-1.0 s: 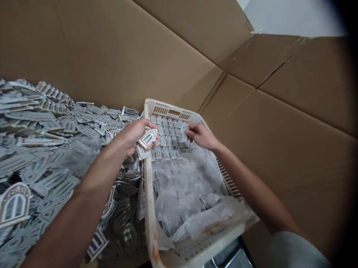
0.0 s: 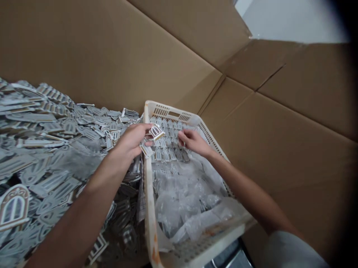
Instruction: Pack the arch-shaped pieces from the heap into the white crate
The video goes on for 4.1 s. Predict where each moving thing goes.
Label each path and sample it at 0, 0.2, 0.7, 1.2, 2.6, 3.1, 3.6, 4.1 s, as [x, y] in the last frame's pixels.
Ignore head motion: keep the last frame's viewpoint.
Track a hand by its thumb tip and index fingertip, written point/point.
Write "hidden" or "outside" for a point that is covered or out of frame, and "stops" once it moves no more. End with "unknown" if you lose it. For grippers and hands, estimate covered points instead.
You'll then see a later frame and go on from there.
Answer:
white and gold arch piece: [156, 132] [166, 140] [193, 149] [194, 155] [195, 157] [195, 157] [195, 157] hidden
white and gold arch piece: [147, 150] [151, 154] [149, 140] [152, 135] [199, 144] [199, 155] hidden hidden
left hand: [156, 128]/[154, 126] [165, 129]/[162, 130] [152, 122]/[159, 123] [151, 132]/[158, 118] [158, 110]/[158, 110] [158, 113]/[159, 113] [109, 90]/[108, 95] outside
right hand: [177, 135]/[180, 143] [162, 135]/[170, 138] [188, 148]/[195, 147] [193, 157]/[194, 153] [201, 145]/[204, 147] [199, 157]/[197, 155] [189, 142]/[190, 143] [107, 233]/[70, 194]

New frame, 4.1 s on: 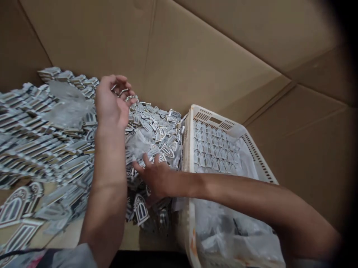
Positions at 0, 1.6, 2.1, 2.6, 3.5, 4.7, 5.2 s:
handful of arch pieces: hidden [149, 127] [159, 113] [152, 113] [157, 112] [180, 116] [168, 112]
white and gold arch piece: hidden hidden hidden [147, 123] [152, 122] [183, 132] [208, 159]
white and gold arch piece: hidden hidden hidden [152, 103] [158, 100] [178, 103] [168, 97]
left hand: [118, 78]/[123, 81] [141, 94]/[142, 97] unknown
right hand: [152, 203]/[133, 164] [152, 141]/[152, 133] [160, 112]/[153, 107] unknown

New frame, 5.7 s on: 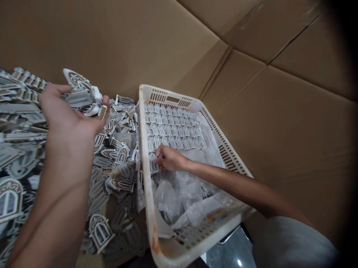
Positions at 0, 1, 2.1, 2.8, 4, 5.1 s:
handful of arch pieces: [88, 102] [86, 101] [117, 109] [140, 121] [123, 114] hidden
white and gold arch piece: [154, 163] [168, 157] [154, 163] stops
white and gold arch piece: [77, 79] [75, 79] [119, 88] [167, 96] [159, 161] [159, 161]
white arch-shaped piece: hidden hidden hidden [136, 113] [115, 105] hidden
left hand: [72, 85]/[74, 87] [76, 88]/[70, 84] [114, 95]/[121, 94] [143, 107]/[152, 107] [124, 97]/[134, 98] unknown
right hand: [157, 163]/[157, 156] [167, 157]/[174, 155] [151, 160]/[158, 156] [156, 100]/[160, 102] unknown

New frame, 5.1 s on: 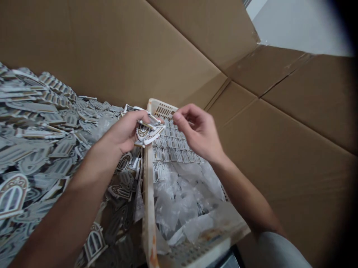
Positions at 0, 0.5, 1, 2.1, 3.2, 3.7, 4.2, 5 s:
handful of arch pieces: hidden [150, 138] [141, 127] [150, 134] [153, 136] [157, 137] [167, 146] [157, 137]
white arch-shaped piece: hidden [169, 110] [171, 169] stops
white arch-shaped piece: hidden hidden hidden [188, 148] [177, 169] stops
white arch-shaped piece: hidden hidden hidden hidden hidden [161, 130] [171, 142] [184, 168]
right hand: [176, 114]/[178, 124] [165, 115]/[170, 118] [170, 170]/[174, 165] [184, 150]/[185, 151] [177, 162]/[184, 168] [167, 138]/[164, 132] [171, 145]/[169, 141] [186, 170]/[187, 166]

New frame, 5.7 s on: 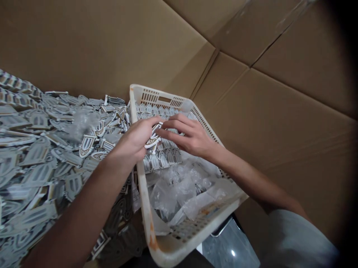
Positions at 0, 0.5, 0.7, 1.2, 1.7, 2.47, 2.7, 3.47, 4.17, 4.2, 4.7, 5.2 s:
white and gold arch piece: [155, 134] [187, 152] [186, 155] stops
white arch-shaped piece: hidden [154, 134] [156, 130] [169, 132] [178, 137] [191, 154] [191, 154] hidden hidden hidden hidden [191, 154]
handful of arch pieces with plastic scrap: hidden hidden hidden hidden hidden hidden hidden [83, 141] [84, 98] [79, 92] [85, 100] [90, 103]
white arch-shaped piece: hidden hidden hidden hidden hidden hidden hidden hidden hidden hidden [100, 96] [140, 109]
left hand: [164, 118]/[165, 122] [153, 128]/[158, 116] [158, 128]/[160, 117] [171, 130]/[169, 122] [181, 133]/[177, 124] [139, 108]/[142, 107] [106, 97]/[109, 95] [37, 80]/[36, 79] [48, 88]/[54, 92] [56, 87]/[63, 93] [90, 92]/[90, 90] [96, 100]/[85, 96]
right hand: [167, 136]/[156, 134] [188, 152]/[190, 151] [187, 157]/[190, 154] [183, 145]/[185, 147] [179, 140]/[182, 140] [193, 155]/[194, 153] [192, 153]/[194, 154] unknown

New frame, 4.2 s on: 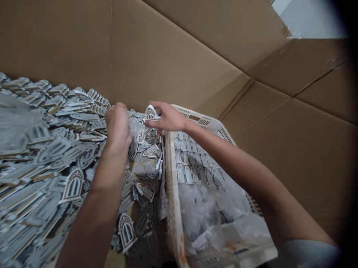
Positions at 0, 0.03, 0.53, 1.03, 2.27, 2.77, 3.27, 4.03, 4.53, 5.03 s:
handful of arch pieces with plastic scrap: [150, 115] [151, 112] [152, 117] [153, 119] hidden hidden [184, 131] [169, 121] [168, 124] [179, 127]
white arch-shaped piece: hidden hidden [161, 115] [189, 128] [225, 173] stops
white arch-shaped piece: hidden hidden hidden hidden hidden hidden hidden [234, 147] [229, 173] [228, 174]
left hand: [129, 106]/[131, 109] [133, 106]/[135, 110] [150, 110]/[151, 108] [153, 116]/[146, 112] unknown
right hand: [145, 124]/[144, 118] [144, 121]/[145, 115] [158, 118]/[158, 113] [191, 123]/[192, 119] [225, 174]/[224, 170] [223, 173]/[223, 171] [198, 136]/[200, 134] [234, 149]/[233, 145] [232, 173]/[228, 171] [220, 156]/[218, 154]

